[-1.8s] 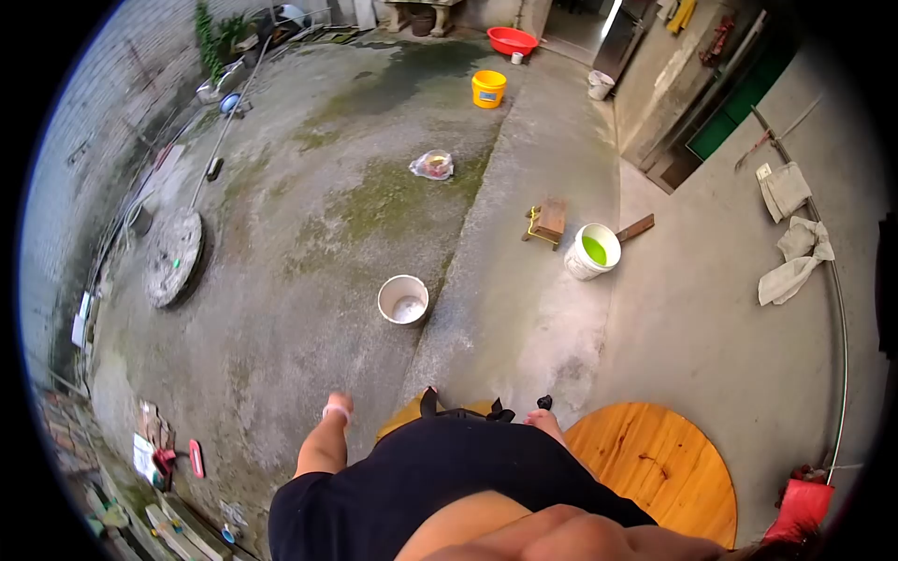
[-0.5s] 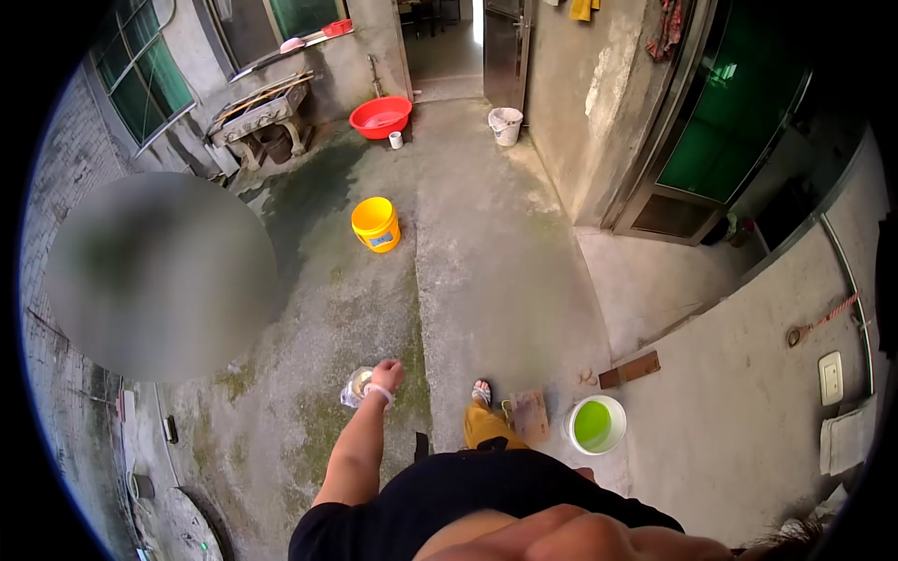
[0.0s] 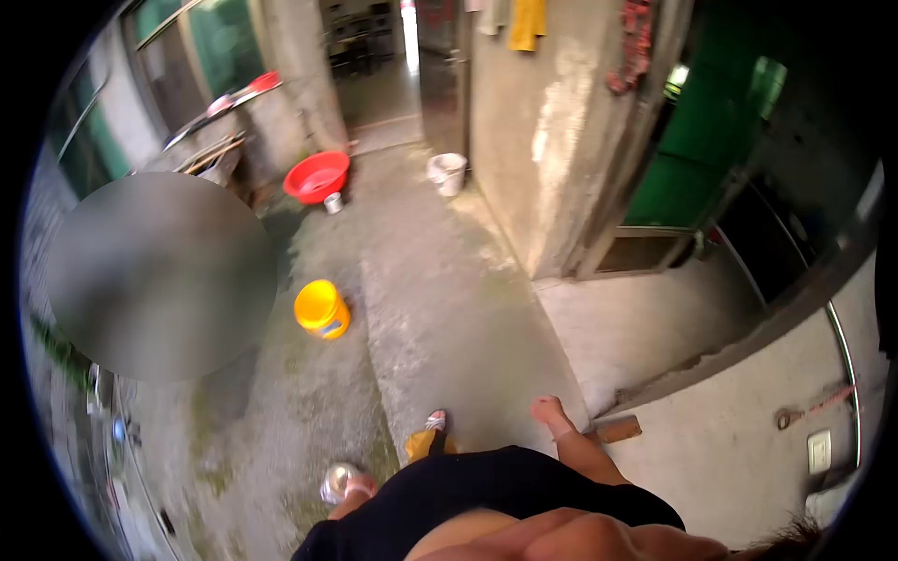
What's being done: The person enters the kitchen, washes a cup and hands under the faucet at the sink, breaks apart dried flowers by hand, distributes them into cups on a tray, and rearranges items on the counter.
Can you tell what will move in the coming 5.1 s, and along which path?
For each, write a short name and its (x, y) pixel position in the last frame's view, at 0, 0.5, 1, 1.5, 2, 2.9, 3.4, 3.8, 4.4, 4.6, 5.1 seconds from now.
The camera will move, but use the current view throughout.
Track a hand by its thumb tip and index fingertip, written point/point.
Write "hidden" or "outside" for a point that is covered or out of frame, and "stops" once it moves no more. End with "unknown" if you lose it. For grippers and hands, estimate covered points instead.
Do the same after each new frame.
left hand: (371, 487)/(368, 485) (423, 311)/(426, 313) (549, 285)/(546, 288) (598, 250)/(597, 252) (688, 243)/(687, 244) (761, 230)/(759, 232) (746, 240)/(745, 242) (749, 233)/(747, 232) (789, 205)/(788, 206) (791, 201)/(790, 202) (795, 198)/(794, 197)
right hand: (534, 402)/(530, 405) (575, 398)/(576, 400) (635, 362)/(633, 364) (680, 338)/(678, 338) (724, 321)/(722, 321) (773, 312)/(772, 313) (801, 279)/(799, 280) (801, 263)/(800, 263) (810, 225)/(810, 227) stops

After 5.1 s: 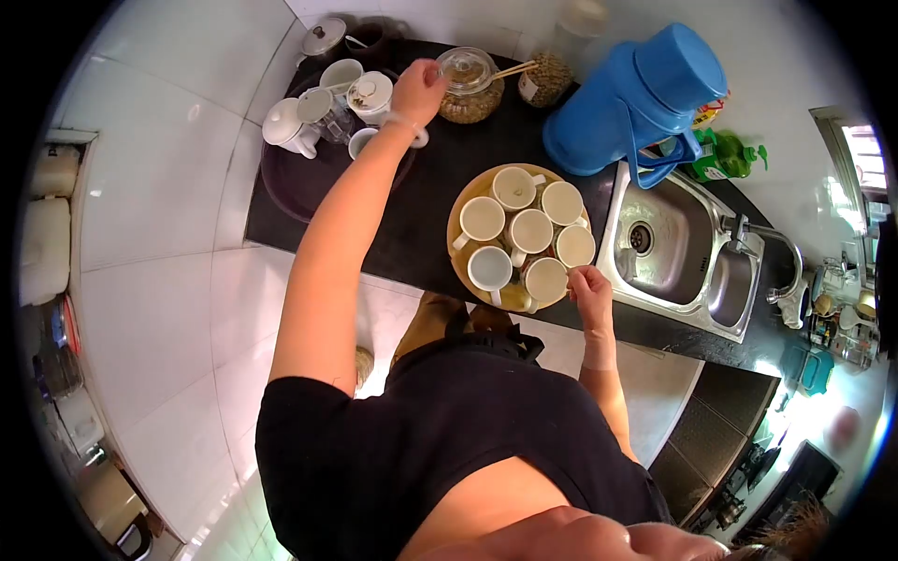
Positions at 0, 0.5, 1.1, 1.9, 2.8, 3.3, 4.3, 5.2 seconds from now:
glass jar lid: (466, 69) (473, 69) (435, 181) (413, 226) (408, 227) (408, 221) (482, 63) (464, 71)
pair of wooden chopsticks: (515, 69) (515, 69) (515, 69) (483, 53) (468, 66) (480, 77) (517, 78) (517, 78)
left hand: (448, 76)/(435, 68) (477, 64)/(461, 48) (425, 173)/(419, 165) (412, 231)/(404, 214) (408, 232)/(401, 215) (410, 232)/(402, 212) (478, 60)/(468, 44) (344, 150)/(331, 144)
right hand: (574, 269)/(569, 276) (548, 267)/(546, 270) (535, 139)/(538, 135) (486, 46)/(494, 52) (474, 53)/(477, 62) (489, 64)/(490, 71) (524, 140)/(515, 140) (517, 194)/(506, 192)

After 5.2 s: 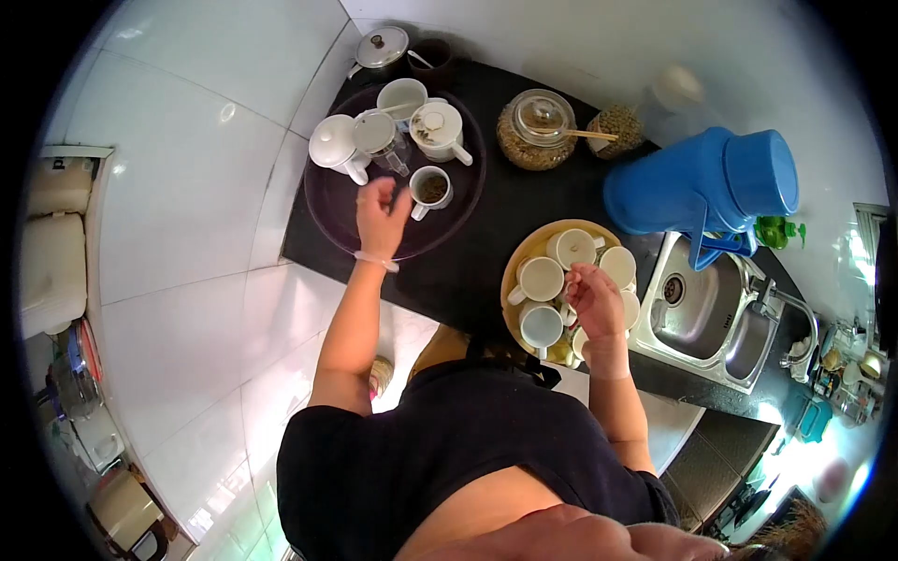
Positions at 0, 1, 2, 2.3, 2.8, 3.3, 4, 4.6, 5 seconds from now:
white mug with blue pattern: (429, 188) (658, 378) (753, 411) (762, 386) (767, 364) (767, 362) (768, 362) (771, 362) (773, 370)
clump of brownish dried flowers: (432, 188) (652, 365) (747, 384) (759, 387) hidden hidden hidden (767, 359) (770, 369)
chrome faucet lever: (755, 307) (755, 307) (755, 307) (755, 307) (762, 313) (765, 313) (769, 317) (782, 313) (781, 318)
left hand: (409, 193)/(394, 184) (630, 405)/(633, 395) (742, 432)/(742, 429) (769, 363)/(775, 354) (770, 340)/(775, 334) (773, 335)/(774, 330) (773, 335)/(774, 330) (786, 322)/(784, 317) (784, 324)/(783, 319)
right hand: (586, 270)/(575, 266) (630, 415)/(642, 395) (744, 423)/(741, 418) (759, 395)/(753, 397) (766, 367)/(762, 372) (765, 368)/(762, 373) (767, 367)/(764, 372) (769, 369)/(766, 372) (770, 380)/(767, 382)

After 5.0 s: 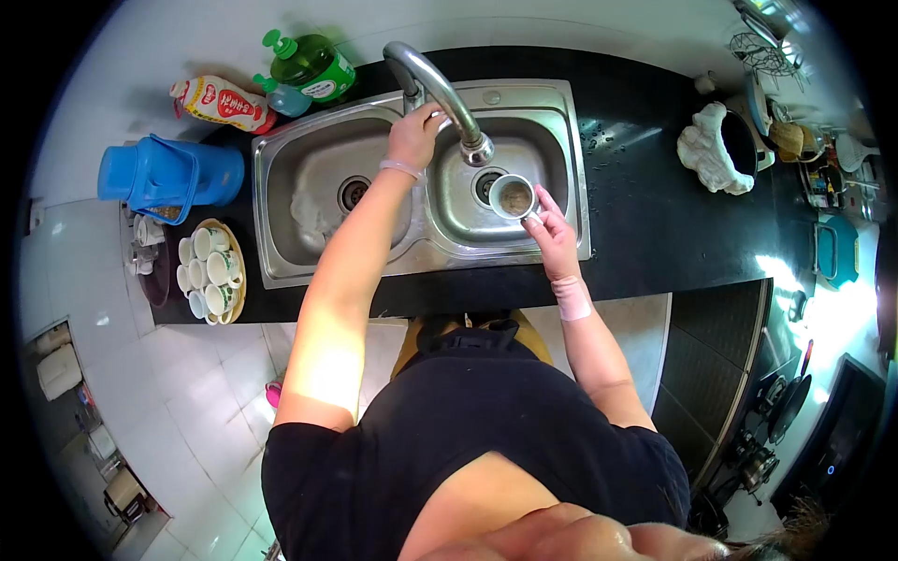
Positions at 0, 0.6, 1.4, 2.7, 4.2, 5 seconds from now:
white mug with blue pattern: (512, 198) (517, 195) (525, 199) (523, 188) (517, 185) (530, 182)
left hand: (442, 116)/(442, 111) (463, 186)/(470, 179) (502, 192)/(501, 187) (474, 182)/(485, 181) (492, 174)/(497, 170) (514, 168)/(521, 167)
right hand: (530, 220)/(531, 227) (533, 212)/(537, 216) (539, 210)/(546, 213) (538, 202)/(543, 206) (527, 200)/(537, 196) (533, 196)/(544, 192)

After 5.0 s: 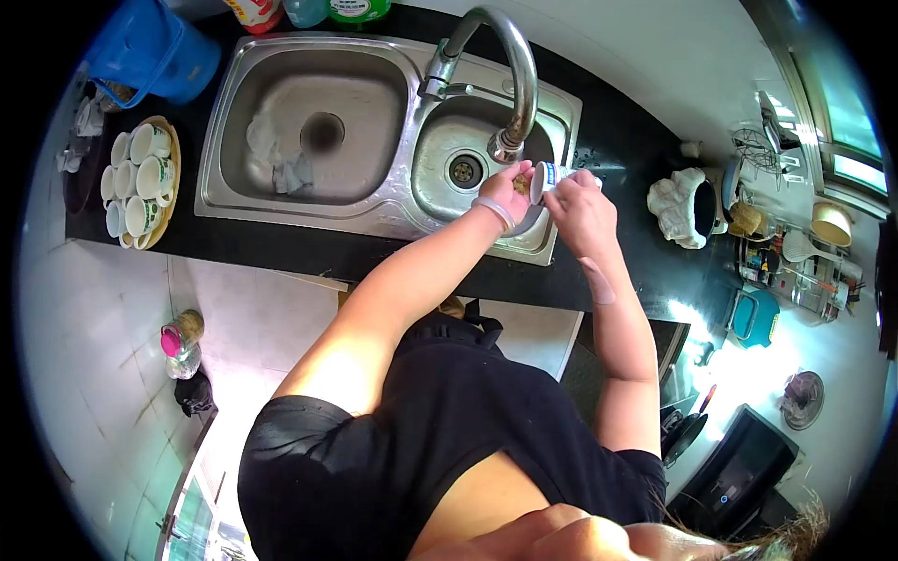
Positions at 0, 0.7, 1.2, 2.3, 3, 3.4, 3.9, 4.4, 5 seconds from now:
white mug with blue pattern: (551, 182) (547, 190) (533, 195) (486, 171) (489, 179) (494, 178) (512, 188) stops
clump of brownish dried flowers: (522, 184) (482, 167) (497, 185) hidden hidden (492, 184) (512, 192) (498, 190) hidden
left hand: (518, 162)/(525, 163) (473, 140)/(482, 143) (503, 166)/(511, 166) (454, 111)/(465, 103) (456, 121)/(464, 108) (466, 100)/(475, 89) (469, 106)/(470, 101) (501, 192)/(510, 186) (498, 200)/(516, 201)
right hand: (551, 196)/(559, 196) (565, 212)/(564, 213) (543, 213)/(545, 212) (505, 183)/(503, 192) (508, 196)/(506, 206) (512, 201)/(508, 209) (525, 213)/(523, 218) (516, 209)/(516, 209) (508, 211)/(506, 207)

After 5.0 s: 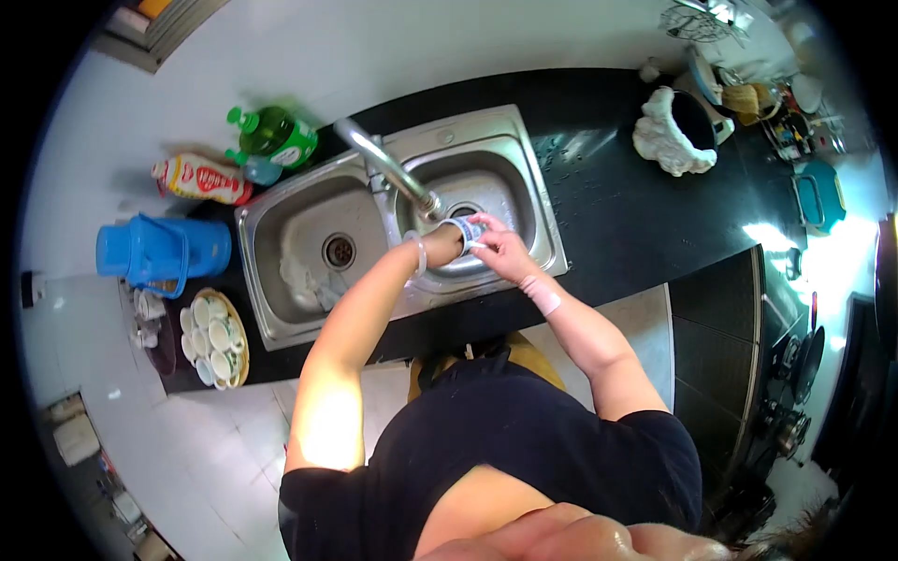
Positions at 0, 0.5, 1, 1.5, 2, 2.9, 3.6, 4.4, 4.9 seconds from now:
white mug with blue pattern: (464, 234) (466, 236) (467, 240) (473, 231) (490, 220) (490, 220) (483, 205) stops
clump of brownish dried flowers: hidden hidden hidden hidden (448, 218) hidden (454, 229) (466, 229) (469, 235)
left hand: (466, 246)/(484, 238) (457, 252)/(469, 246) (463, 258)/(473, 253) (478, 246)/(480, 243) (418, 204)/(437, 200) (434, 223)/(437, 216) (449, 211)/(457, 199) (462, 213)/(471, 199) (464, 218)/(474, 201)
right hand: (475, 252)/(474, 249) (476, 253)/(477, 251) (478, 252)/(479, 252) (485, 244)/(487, 246) (517, 226)/(515, 235) (515, 228)/(515, 238) (500, 215)/(505, 216) (507, 207)/(508, 210) (500, 220)/(509, 222)

